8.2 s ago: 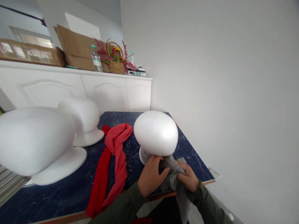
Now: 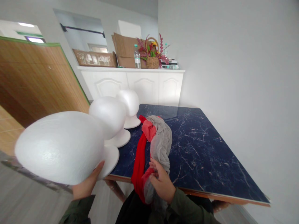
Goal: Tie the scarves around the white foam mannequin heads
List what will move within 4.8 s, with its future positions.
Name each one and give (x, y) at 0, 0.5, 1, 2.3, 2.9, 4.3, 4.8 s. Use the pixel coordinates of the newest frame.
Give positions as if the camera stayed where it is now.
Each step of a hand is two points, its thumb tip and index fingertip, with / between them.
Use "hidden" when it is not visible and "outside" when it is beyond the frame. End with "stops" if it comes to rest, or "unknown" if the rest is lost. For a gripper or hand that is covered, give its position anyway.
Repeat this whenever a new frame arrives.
white foam mannequin head: hidden hidden (86, 146) (86, 146) (86, 146) (67, 146) (105, 147)
right hand: (153, 178)/(150, 160) (155, 177)/(152, 160) (182, 162)/(179, 156) (180, 167)/(175, 162) (180, 166)/(176, 160) stops

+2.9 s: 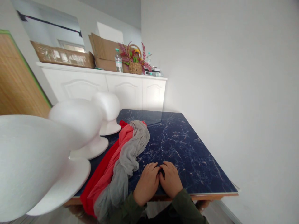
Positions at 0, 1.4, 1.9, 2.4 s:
white foam mannequin head: (33, 165) outside (89, 156) (154, 146)
left hand: (156, 175)/(161, 169) (54, 186)/(29, 181) unknown
right hand: (163, 173)/(159, 167) (162, 174)/(160, 168) (163, 173)/(160, 166) (153, 185)/(167, 151)

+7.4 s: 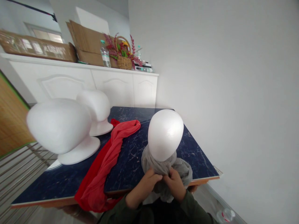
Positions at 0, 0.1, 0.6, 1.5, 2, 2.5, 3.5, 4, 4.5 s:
white foam mannequin head: (165, 137) (165, 137) (165, 137) (165, 137) (165, 137) (165, 137) (165, 137) (173, 136) (184, 107)
grey scarf: (164, 170) (163, 173) (164, 177) (165, 172) (152, 179) (155, 180) (162, 179) (164, 176) (185, 139)
right hand: (162, 174)/(159, 169) (165, 170)/(161, 168) (166, 175)/(164, 166) (177, 162)/(181, 167) (177, 161)/(177, 161) (163, 198)/(166, 179) (181, 175)/(183, 161) (164, 167)/(176, 150) (180, 125)/(184, 116)

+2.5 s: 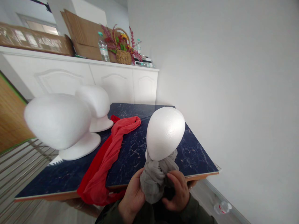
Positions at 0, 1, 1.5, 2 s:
white foam mannequin head: (165, 135) (165, 135) (174, 132) (185, 103)
grey scarf: (156, 175) (162, 174) (164, 171) (185, 136)
left hand: (151, 169)/(155, 168) (150, 175)/(147, 161) (166, 163)/(161, 143) unknown
right hand: (164, 192)/(167, 174) (181, 170)/(183, 157) (164, 163)/(176, 146) (180, 121)/(185, 113)

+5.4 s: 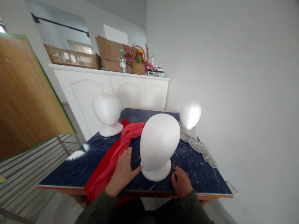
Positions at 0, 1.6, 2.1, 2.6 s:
coral pink scarf: (117, 156) outside (153, 94) (138, 167)
right hand: (174, 173)/(171, 175) outside (190, 97)/(189, 94) unknown

